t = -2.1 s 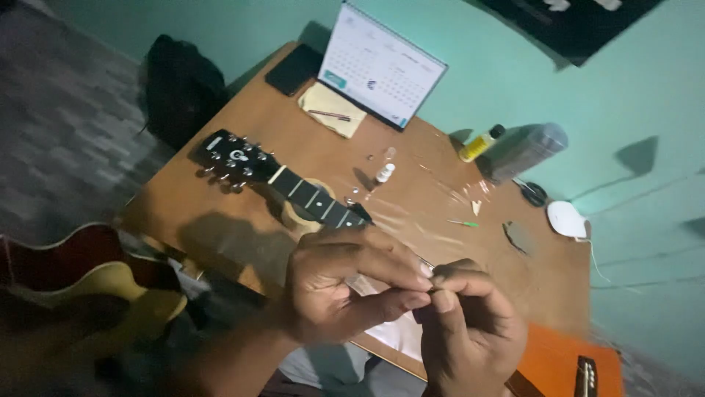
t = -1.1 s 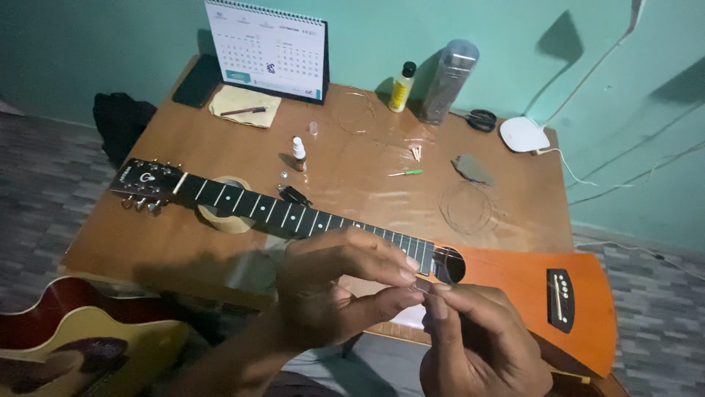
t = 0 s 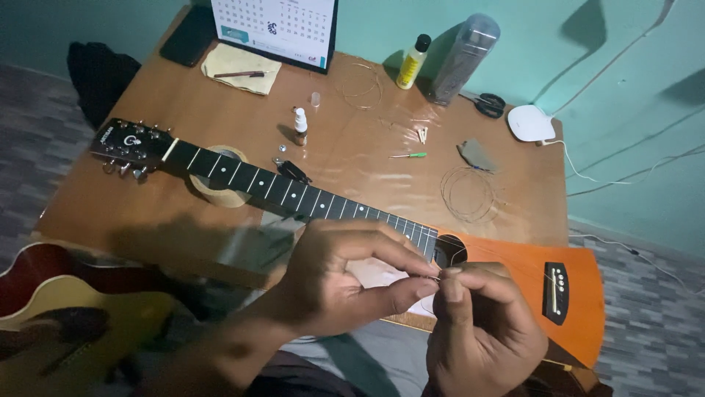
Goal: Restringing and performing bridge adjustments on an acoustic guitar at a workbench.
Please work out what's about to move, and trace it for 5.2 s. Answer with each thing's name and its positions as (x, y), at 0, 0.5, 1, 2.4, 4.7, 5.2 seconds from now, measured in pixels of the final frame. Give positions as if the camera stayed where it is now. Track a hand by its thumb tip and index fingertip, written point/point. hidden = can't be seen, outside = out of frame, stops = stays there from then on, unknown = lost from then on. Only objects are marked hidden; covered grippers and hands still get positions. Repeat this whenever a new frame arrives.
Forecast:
coiled metal guitar string: (436, 280) (439, 273) (439, 272) (426, 269) (499, 304) (431, 286)
left hand: (433, 288)/(428, 271) (428, 293)/(431, 284) (425, 282)/(428, 265) (397, 290)/(389, 274) unknown
right hand: (453, 273)/(453, 281) (461, 263)/(449, 271) (460, 268)/(453, 276) (447, 268)/(446, 276) (513, 304)/(513, 294) (451, 310)/(438, 295)

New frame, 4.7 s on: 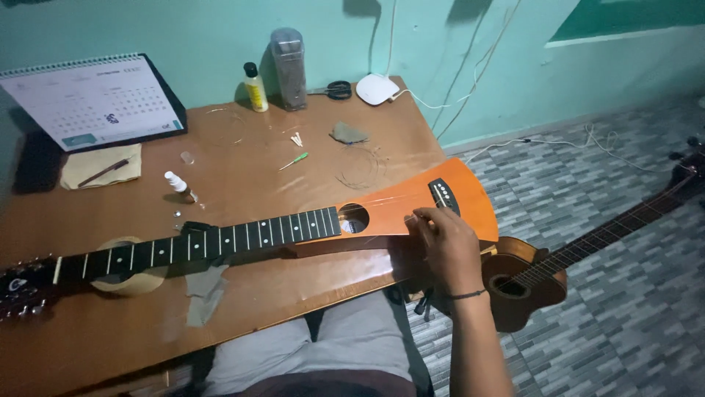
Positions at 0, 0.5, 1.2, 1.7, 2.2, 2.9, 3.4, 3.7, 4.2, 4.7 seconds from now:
coiled metal guitar string: (410, 226) (341, 241) (320, 228) (333, 218) (347, 207) (433, 225) (419, 222) (421, 222) (435, 223) (436, 226)
small green-handled screwdriver: (294, 161) (294, 161) (294, 161) (367, 188) (465, 224) (447, 206) (442, 201) stops
right hand: (418, 220)/(415, 213) (366, 249)/(347, 243) (313, 151)/(317, 150) (334, 134)/(331, 126) (451, 237)/(460, 214) (443, 215)/(442, 196) (434, 208)/(444, 194) (439, 208)/(445, 194) (443, 208)/(441, 196) (444, 204)/(441, 198)

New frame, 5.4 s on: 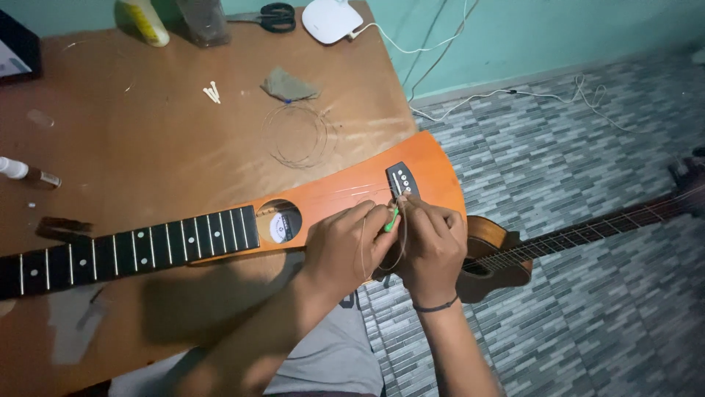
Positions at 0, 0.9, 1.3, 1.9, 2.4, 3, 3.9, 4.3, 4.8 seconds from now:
coiled metal guitar string: (383, 245) (383, 219) (397, 209) (384, 206) (299, 236) (15, 290) (49, 226) (112, 242) outside
small green-handled screwdriver: (393, 216) (388, 205) (386, 198) (383, 190) (325, 190) (33, 234) (95, 199) (139, 223) (196, 161)
white bridge pin: (408, 191) (408, 187) (422, 184) hidden hidden hidden (221, 89) stops
left hand: (394, 228)/(383, 227) (378, 215)/(368, 220) (381, 207)/(372, 208) (371, 205)/(368, 203) (306, 214)/(310, 213) outside/(19, 266) (33, 238)/(51, 231) (91, 249)/(95, 227) outside
right hand: (399, 211)/(397, 208) (408, 190)/(406, 180) (430, 192)/(427, 172) (418, 195)/(405, 189) (355, 240)/(339, 236) (183, 194)/(186, 189) (177, 90)/(191, 94) (83, 213)/(91, 222) (196, 165)/(206, 154)

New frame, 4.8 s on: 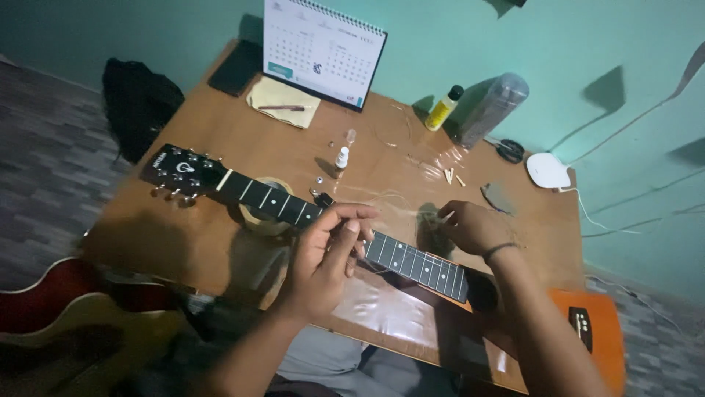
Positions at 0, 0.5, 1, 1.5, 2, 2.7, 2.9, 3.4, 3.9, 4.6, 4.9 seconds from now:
coiled metal guitar string: (383, 229) (463, 334) outside outside outside (414, 386) outside outside outside outside (416, 393)
small green-handled screwdriver: (427, 216) (414, 242) stops
left hand: (354, 224)/(374, 219) (405, 330)/(423, 310) (297, 367)/(307, 319) outside/(333, 349) outside (377, 383)/(384, 354) outside (390, 396)/(403, 332) (404, 393)/(421, 343) (405, 352)/(375, 332) outside/(387, 379)
right hand: (438, 223)/(440, 217) (544, 349)/(529, 365) outside outside outside outside outside outside outside outside outside

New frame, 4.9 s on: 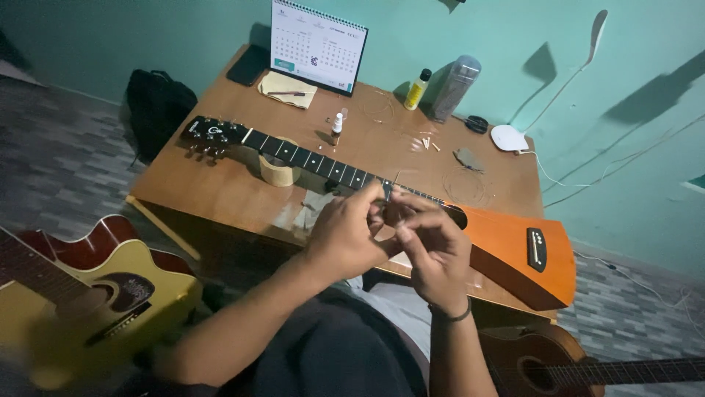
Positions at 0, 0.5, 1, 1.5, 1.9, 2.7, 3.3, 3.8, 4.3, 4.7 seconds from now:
coiled metal guitar string: (394, 218) (396, 216) (346, 177) (314, 181) (339, 183) (388, 205) (398, 210) (397, 217) (397, 229) (397, 230)
left hand: (405, 238)/(375, 219) (400, 223)/(375, 228) (319, 152)/(324, 185) (259, 150)/(316, 173) (289, 140)/(294, 168) (365, 193)/(357, 207) (378, 216)/(374, 215) (384, 209)/(380, 206) (382, 226)/(383, 238) (391, 228)/(387, 244)
right hand: (398, 228)/(398, 229) (418, 209)/(418, 208) (481, 229)/(464, 240) (427, 227)/(418, 230) (447, 228)/(438, 231) (444, 223)/(433, 224) (451, 230)/(442, 231) (421, 220)/(425, 221) (420, 237)/(434, 218) (410, 229)/(426, 217)

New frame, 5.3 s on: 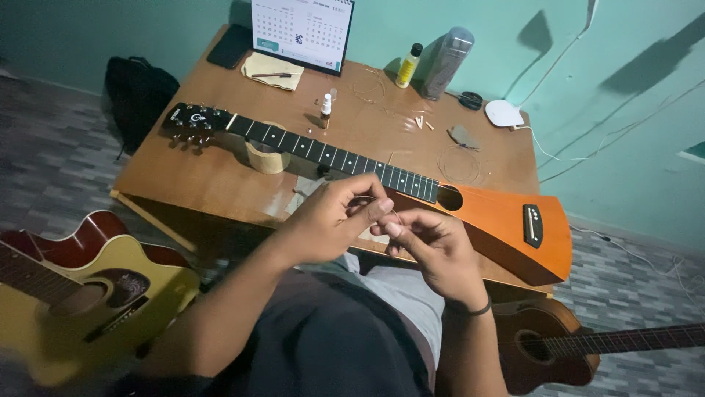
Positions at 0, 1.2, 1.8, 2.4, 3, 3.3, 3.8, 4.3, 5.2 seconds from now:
coiled metal guitar string: (383, 210) (388, 210) (384, 208) (378, 215) (392, 210) (392, 207) (393, 198) (395, 196) (403, 190)
left hand: (387, 199)/(385, 218) (382, 195)/(379, 201) (373, 204)/(375, 217) (381, 222)/(376, 222) (380, 191)/(379, 206) (379, 187)/(379, 201) (366, 171)/(366, 185) (366, 185)/(369, 195) (362, 187)/(370, 195)
right hand: (386, 233)/(380, 222) (392, 219)/(391, 200) (394, 213)/(384, 203) (390, 221)/(382, 216) (398, 243)/(405, 210) (401, 254)/(407, 219) (420, 237)/(419, 229) (425, 205)/(418, 204) (413, 214)/(425, 199)

